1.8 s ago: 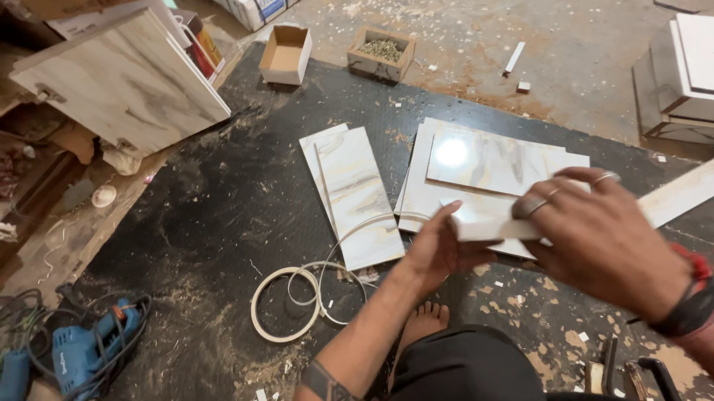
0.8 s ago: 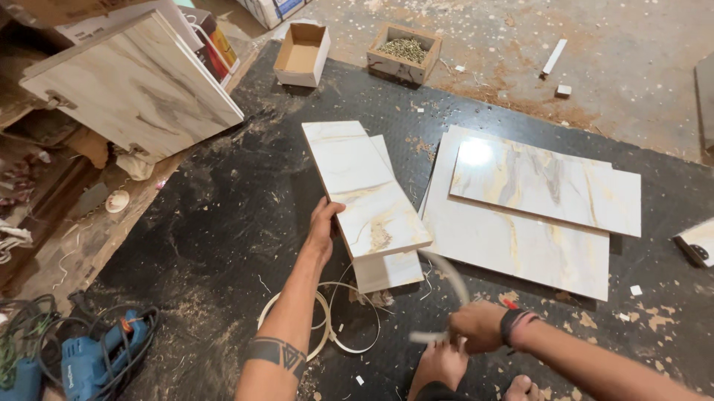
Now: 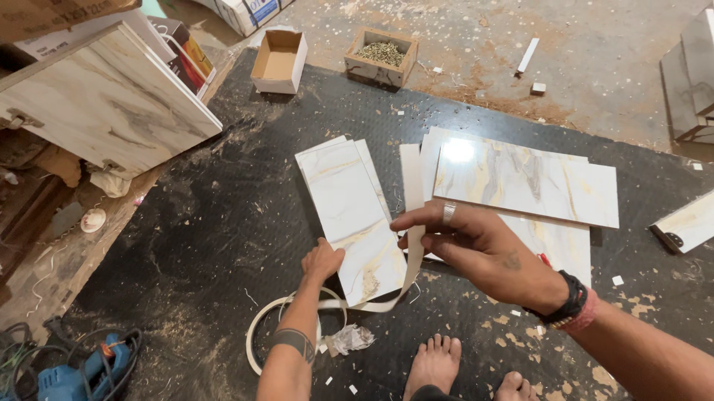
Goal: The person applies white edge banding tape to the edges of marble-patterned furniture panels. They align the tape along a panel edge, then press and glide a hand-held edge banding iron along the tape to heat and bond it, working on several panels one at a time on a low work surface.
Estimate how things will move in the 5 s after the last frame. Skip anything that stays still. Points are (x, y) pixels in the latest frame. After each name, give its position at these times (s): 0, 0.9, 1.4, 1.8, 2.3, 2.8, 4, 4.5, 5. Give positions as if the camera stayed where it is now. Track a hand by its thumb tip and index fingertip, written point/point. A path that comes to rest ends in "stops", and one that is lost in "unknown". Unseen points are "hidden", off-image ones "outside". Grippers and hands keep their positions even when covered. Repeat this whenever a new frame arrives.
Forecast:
small marble-patterned panel: (351, 221) (336, 198) stops
long marble-patterned panel: (524, 182) (519, 177) (524, 168) (524, 213) (638, 287) (602, 265) (597, 263) (609, 277) (609, 274)
roll of white edge banding tape: (307, 323) (400, 274) (455, 232) (433, 264) (404, 295) (345, 390) outside outside outside
left hand: (342, 248)/(322, 236) (476, 145)/(469, 161) (483, 146)/(471, 156) (457, 177)/(449, 191) (517, 155)/(495, 159) outside/(704, 187) (678, 239)/(660, 214) outside outside
right hand: (433, 247)/(398, 228) (589, 213)/(590, 194) (616, 191)/(639, 171) (642, 279)/(635, 241) outside (680, 252)/(699, 230) outside outside outside

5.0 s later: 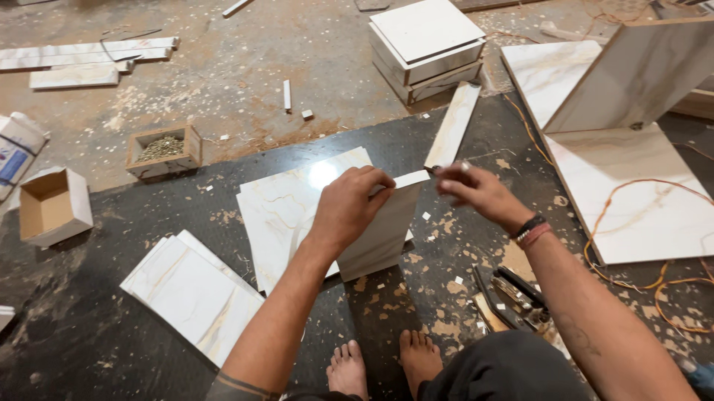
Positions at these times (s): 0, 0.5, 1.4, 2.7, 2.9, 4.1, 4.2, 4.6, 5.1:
long marble-patterned panel: (383, 228) (384, 231) (372, 239) (338, 244) (340, 245) (338, 244) (339, 245) (343, 246) (347, 241)
roll of white edge banding tape: (408, 178) (302, 316) outside outside outside outside outside stops
black-handled metal iron: (511, 299) (495, 302) (470, 166) (369, 172) (369, 171) (355, 177) (354, 177) (351, 181) (374, 181)
left hand: (390, 191)/(388, 186) (378, 200)/(379, 192) (383, 198)/(383, 192) (299, 198)/(303, 204) (306, 201)/(310, 213) (312, 210)/(313, 202) (314, 211)/(315, 205) (316, 213)/(315, 207) (319, 220)/(311, 207)
right hand: (443, 182)/(435, 173) (506, 287)/(514, 282) (467, 122)/(466, 122) (319, 136)/(341, 128) (321, 136)/(343, 129) (318, 139)/(344, 133) (318, 138)/(344, 134) (316, 139)/(342, 138) (351, 139)/(374, 137)

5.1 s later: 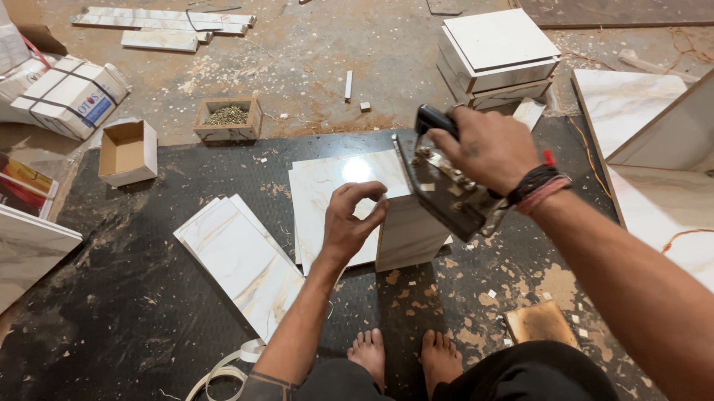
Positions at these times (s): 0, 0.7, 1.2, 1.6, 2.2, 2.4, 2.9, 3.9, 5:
long marble-patterned panel: (411, 231) (428, 225) (428, 222) (427, 214) (432, 214) (423, 216) (419, 216) (418, 225) (430, 215)
roll of white edge banding tape: (221, 376) (343, 286) (364, 284) (368, 268) (348, 278) (254, 338) (244, 342) (239, 352) (244, 346)
black-handled metal iron: (446, 178) (512, 172) (546, 276) (546, 317) (537, 312) stops
left hand: (387, 205)/(383, 191) (384, 208)/(384, 199) (373, 214)/(370, 207) (375, 205)/(368, 201) (387, 203)/(384, 194) (388, 198)/(384, 191) (391, 194)/(387, 186) (397, 198)/(403, 179) (404, 205)/(405, 185)
right hand: (436, 132)/(456, 135) (505, 126)/(521, 122) (534, 244)/(541, 246) (541, 287)/(550, 282) (460, 136)/(451, 126) (435, 155)/(429, 156) (433, 194)/(427, 149) (399, 207)/(394, 138) (491, 171)/(492, 182)

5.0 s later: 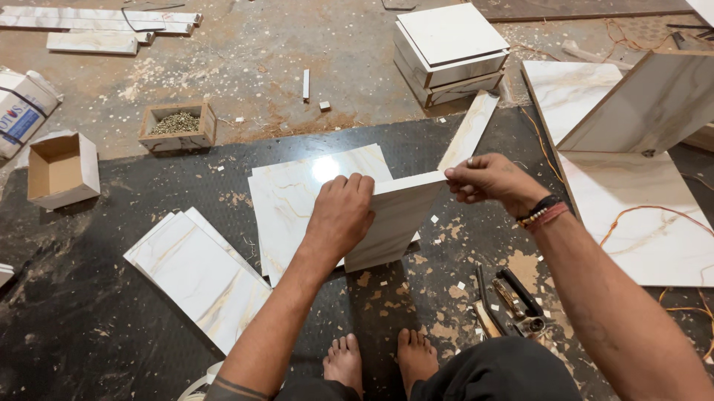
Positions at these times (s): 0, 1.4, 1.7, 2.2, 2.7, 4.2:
long marble-patterned panel: (393, 221) (373, 223) (380, 215) (379, 225) (390, 232) (378, 254)
roll of white edge banding tape: (201, 384) (181, 386) (183, 389) (188, 399) (219, 394) (217, 352)
left hand: (366, 213)/(365, 192) (366, 205)/(360, 189) (367, 203)/(358, 195) (330, 253)/(324, 259) (290, 266)/(290, 273) (383, 249)/(378, 239)
right hand: (449, 171)/(452, 181) (321, 174)/(333, 162) (398, 142)/(403, 159) (359, 214)/(366, 190) (460, 209)/(457, 195) (406, 245)/(408, 237)

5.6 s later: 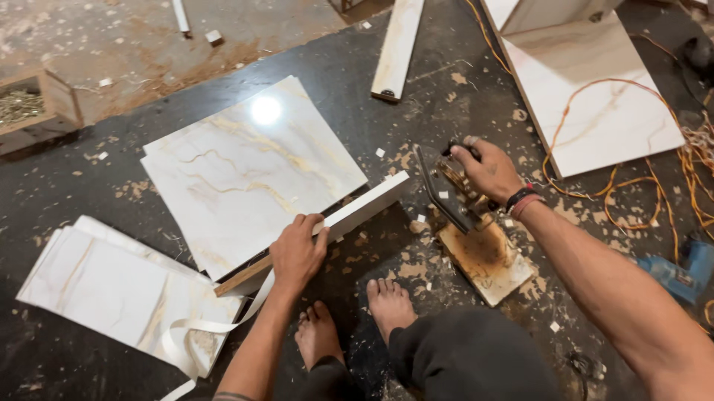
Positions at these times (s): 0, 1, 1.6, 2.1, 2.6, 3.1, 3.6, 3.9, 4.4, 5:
long marble-patterned panel: (335, 225) (308, 243) (302, 243) (296, 247) (296, 243) (323, 241) (335, 224) stops
roll of white edge banding tape: (195, 340) outside outside outside outside outside outside outside outside outside
black-handled metal iron: (455, 187) (328, 218) (399, 178) (310, 228) (284, 239) (387, 184) (454, 159) (445, 176) stops
left hand: (326, 226)/(321, 219) (301, 243)/(294, 239) (295, 245)/(287, 242) (288, 252)/(280, 246) (237, 283)/(228, 278) (290, 245)/(284, 240) (299, 246)/(291, 239) (294, 250)/(287, 237) (303, 245)/(300, 252) (285, 254)/(279, 239)
right hand: (452, 148)/(455, 155) (308, 188)/(322, 183) (389, 144)/(401, 137) (291, 204)/(303, 191) (264, 217)/(273, 203) (378, 165)/(381, 150) (461, 136)/(464, 134) (443, 144)/(448, 145) (441, 145)/(446, 140) (434, 143)/(440, 140)

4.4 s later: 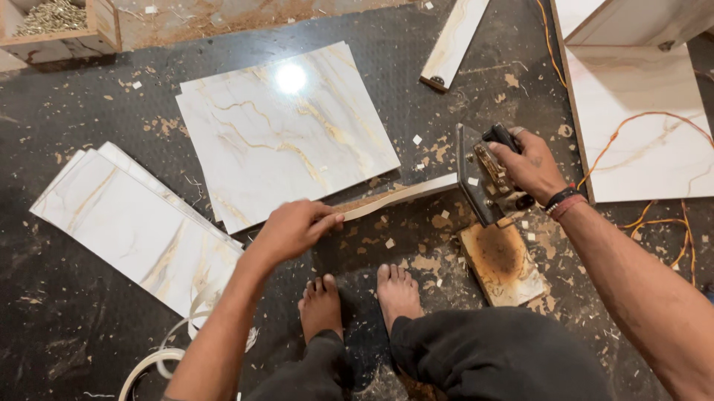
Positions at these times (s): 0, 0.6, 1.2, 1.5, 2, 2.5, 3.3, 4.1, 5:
long marble-patterned panel: (374, 204) (368, 205) (370, 202) (363, 203) (361, 206) (375, 203) (404, 193) stops
roll of white edge banding tape: (156, 371) (153, 374) (146, 397) (143, 397) (164, 385) (166, 387) (156, 391) stops
black-handled metal iron: (491, 176) (488, 175) (421, 184) (431, 179) (467, 167) (437, 173) (328, 189) (310, 193) (311, 191)
left hand: (337, 217)/(331, 223) (316, 222)/(312, 206) (315, 214)/(308, 203) (330, 207)/(322, 193) (315, 215)/(308, 205) (315, 218)/(305, 213) (294, 213)/(292, 211) (290, 215)/(284, 216) (291, 212)/(294, 207)
right hand: (493, 145)/(497, 142) (486, 142)/(491, 141) (409, 152)/(421, 148) (423, 148)/(433, 142) (466, 133)/(474, 130) (437, 143)/(440, 141) (323, 162)/(330, 155) (306, 160)/(317, 155) (307, 162)/(318, 154)

